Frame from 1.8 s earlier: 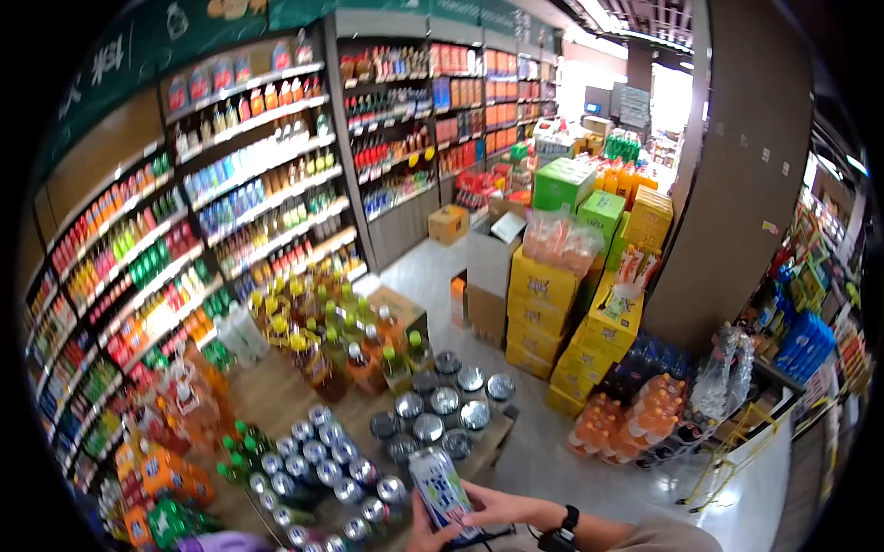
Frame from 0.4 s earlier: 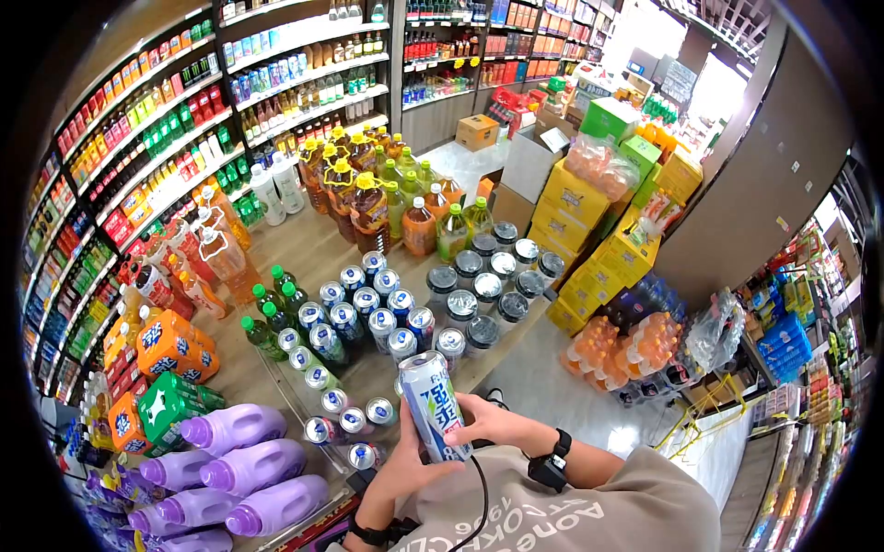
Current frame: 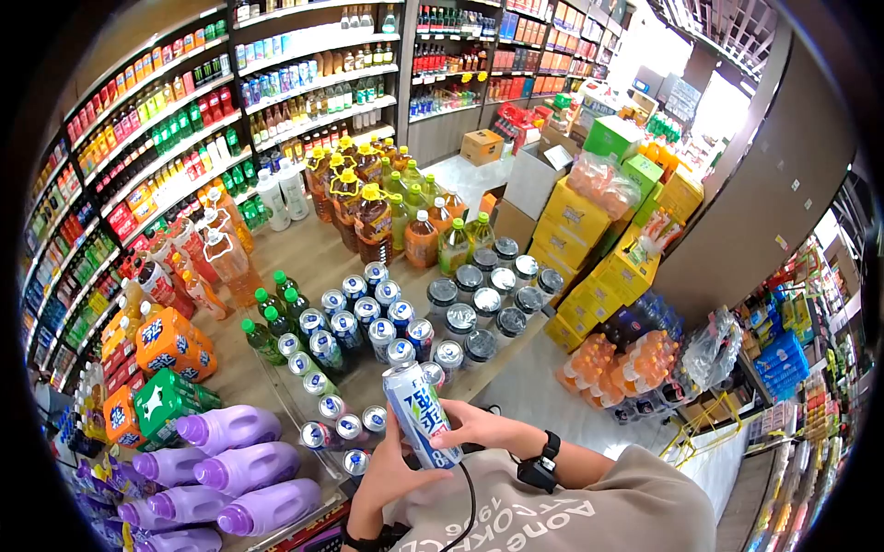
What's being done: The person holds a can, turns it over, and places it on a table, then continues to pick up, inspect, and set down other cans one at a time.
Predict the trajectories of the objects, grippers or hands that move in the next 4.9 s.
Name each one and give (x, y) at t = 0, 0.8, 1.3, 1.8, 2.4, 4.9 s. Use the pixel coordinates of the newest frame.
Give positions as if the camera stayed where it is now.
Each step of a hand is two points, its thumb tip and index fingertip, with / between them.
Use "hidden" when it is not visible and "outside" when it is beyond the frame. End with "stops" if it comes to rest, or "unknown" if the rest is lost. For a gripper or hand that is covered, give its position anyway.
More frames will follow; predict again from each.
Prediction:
left hand: (452, 475)/(389, 399) (442, 446)/(373, 379) (441, 455)/(376, 383) (439, 457)/(375, 383) (445, 447)/(380, 376) unknown
right hand: (430, 445)/(413, 415) (443, 432)/(423, 406) (443, 439)/(420, 414) (441, 439)/(419, 414) (448, 425)/(426, 406) unknown

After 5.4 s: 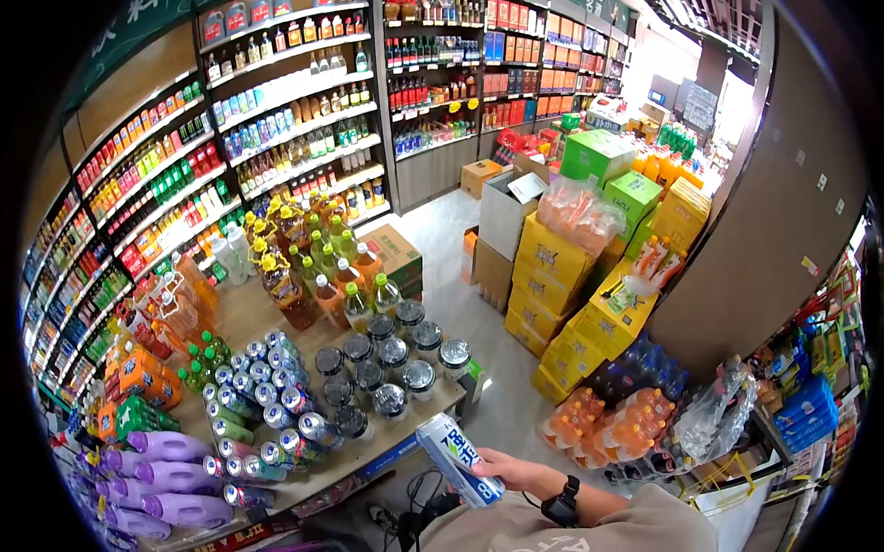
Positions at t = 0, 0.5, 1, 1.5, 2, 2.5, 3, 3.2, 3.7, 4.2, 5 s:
blue-white RIO can with green fruit: (460, 461) (444, 477) (434, 475) (442, 477) (447, 492) (450, 497) (457, 485) (460, 483) (452, 485) (448, 487) (372, 495)
left hand: outside (446, 514)/(420, 461) (435, 515)/(404, 461) (454, 524)/(416, 465) (448, 517)/(428, 475) (452, 506)/(450, 467) (466, 507)/(452, 461) (467, 503)/(452, 461) (458, 504)/(444, 463) (441, 501)/(432, 463) (349, 497)/(332, 456)
right hand: (474, 466)/(446, 467) (464, 484)/(426, 482) (453, 485)/(414, 483) (463, 487)/(424, 489) (467, 505)/(434, 496) (475, 508)/(429, 512) (485, 502)/(440, 492) (486, 499)/(442, 486) (475, 500)/(434, 494) (477, 508)/(435, 500) (396, 518)/(372, 492)

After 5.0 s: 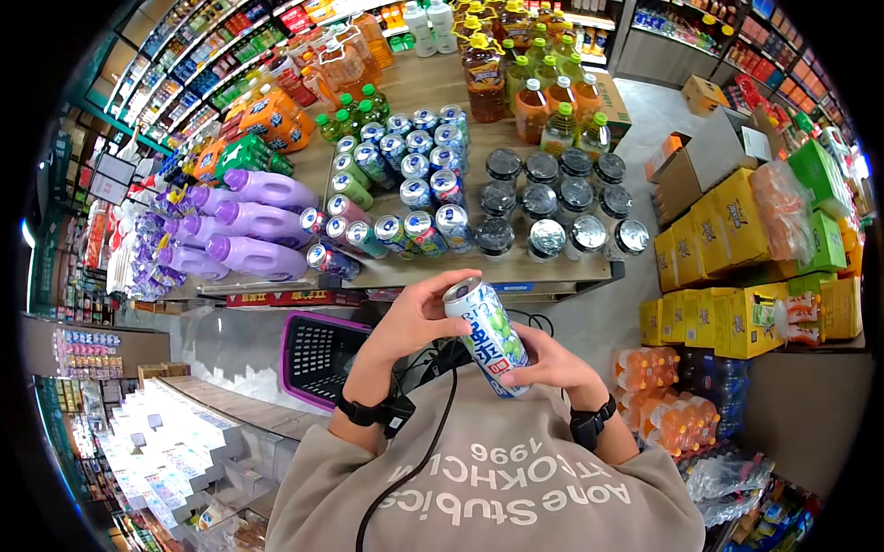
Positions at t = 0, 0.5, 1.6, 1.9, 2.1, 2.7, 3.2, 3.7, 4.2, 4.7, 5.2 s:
blue-white RIO can with green fruit: (488, 337) (434, 281) (383, 172) (380, 179) (375, 180) stops
left hand: (472, 334)/(478, 272) (403, 294)/(406, 217) (379, 175)/(373, 146) (375, 181)/(371, 154) (369, 182)/(367, 156) (362, 186)/(363, 161) (306, 189)/(303, 176) (314, 227)/(311, 216) (323, 229)/(309, 212) (332, 232)/(319, 220) (331, 230)/(319, 220)
right hand: (501, 381)/(487, 332) (462, 321)/(451, 248) (448, 284)/(450, 237) (439, 292)/(439, 245) (429, 295)/(434, 248) (404, 287)/(407, 247) (375, 271)/(381, 239) (410, 238)/(417, 223) (446, 233)/(446, 199) (453, 246)/(440, 208) (454, 243)/(439, 208)

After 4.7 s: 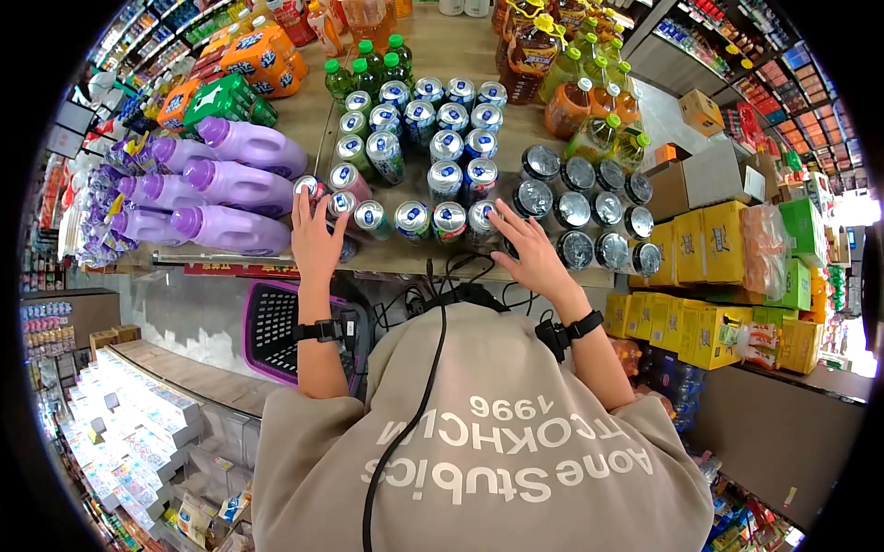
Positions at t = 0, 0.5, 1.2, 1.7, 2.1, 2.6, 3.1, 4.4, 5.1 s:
blue-purple can with red logo: (345, 248) (345, 248) (345, 248) (345, 248) (345, 248) (345, 248) (328, 245) (478, 266) (490, 268)
left hand: (344, 214)/(326, 196) (343, 212)/(326, 196) (340, 212)/(321, 195) (335, 213)/(318, 195) (336, 211)/(320, 194) (313, 207)/(307, 191) (338, 243)/(317, 221) (473, 240)/(470, 203) (494, 241)/(488, 205)
right hand: (499, 256)/(493, 212) (500, 252)/(492, 212) (490, 239)/(484, 208) (481, 224)/(479, 208) (482, 208)/(489, 208) (490, 219)/(493, 206) (493, 224)/(495, 207) (496, 305)/(473, 281) (505, 301)/(485, 279)

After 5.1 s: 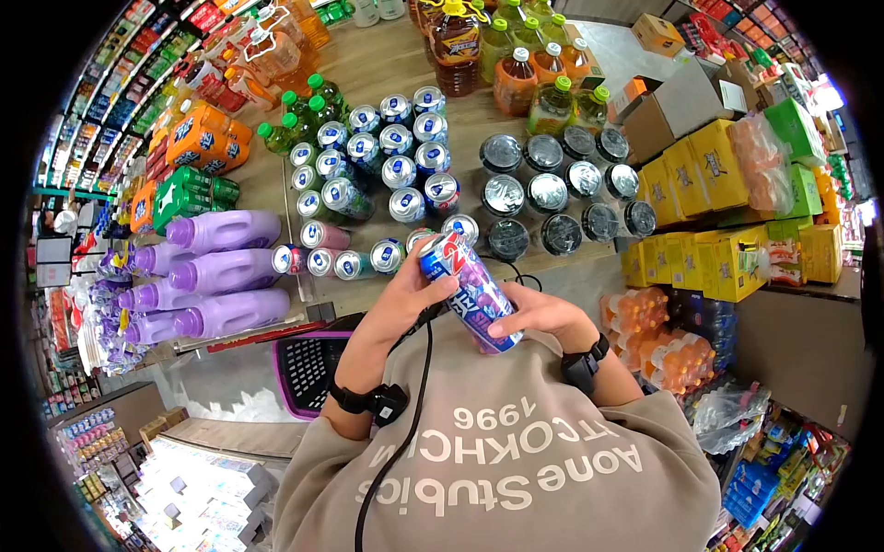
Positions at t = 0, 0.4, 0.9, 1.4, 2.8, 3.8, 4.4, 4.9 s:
blue-purple can with red logo: (471, 293) (454, 280) (307, 309) (302, 309) (309, 291) stops
blue-white RIO can with orange fruit: (407, 206) (407, 206) (407, 206) (407, 206) (405, 211) (440, 216) (471, 273) (459, 283)
left hand: (457, 280)/(446, 235) (467, 299)/(451, 231) (311, 310)/(274, 286) (310, 305)/(282, 299) (316, 292)/(288, 279) (323, 281)/(320, 248) (458, 310)/(479, 265) (444, 338)/(467, 281)
right hand: (486, 333)/(467, 308) (481, 328)/(459, 279) (471, 267)/(457, 249) (459, 258)/(455, 247) (396, 226)/(383, 193) (441, 164)/(437, 151) (494, 219)/(467, 207) (467, 246)/(409, 221)

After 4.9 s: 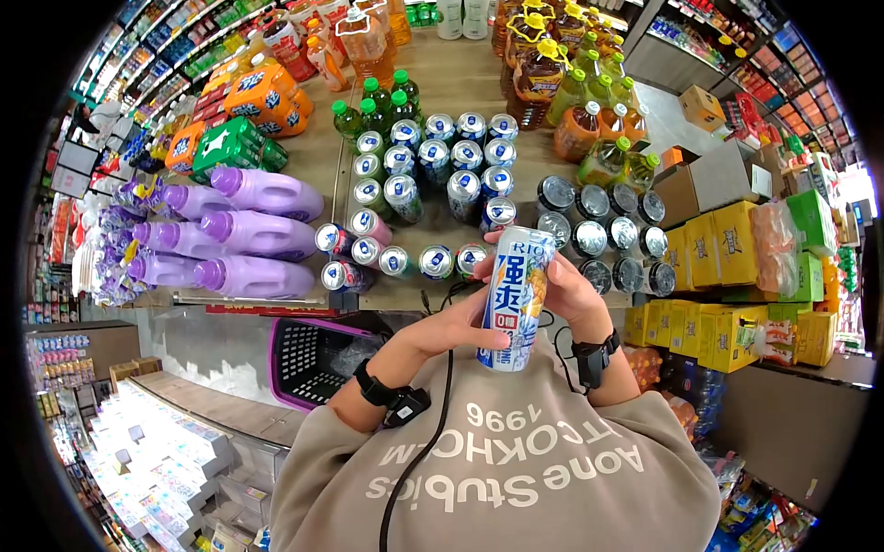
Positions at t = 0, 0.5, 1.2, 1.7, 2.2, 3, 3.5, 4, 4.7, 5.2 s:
blue-white RIO can with orange fruit: (515, 299) (465, 276) (488, 257) (521, 270) (559, 282) (584, 295) (614, 284) (575, 288) (575, 279) (554, 295)
left hand: (509, 343)/(528, 298) (467, 317)/(482, 269) (490, 310)/(461, 230) (517, 323)/(494, 245) (566, 333)/(550, 262) (597, 349)/(577, 276) (629, 349)/(619, 260) (583, 359)/(556, 275) (589, 338)/(547, 264) (571, 352)/(528, 270)
right hand: (557, 265)/(492, 232) (492, 280)/(462, 253) (517, 273)/(490, 241) (545, 266)/(504, 263) (597, 266)/(541, 278) (612, 281)/(569, 289) (646, 274)/(601, 272) (607, 285)/(561, 282) (622, 299)/(570, 266) (595, 304)/(551, 276)

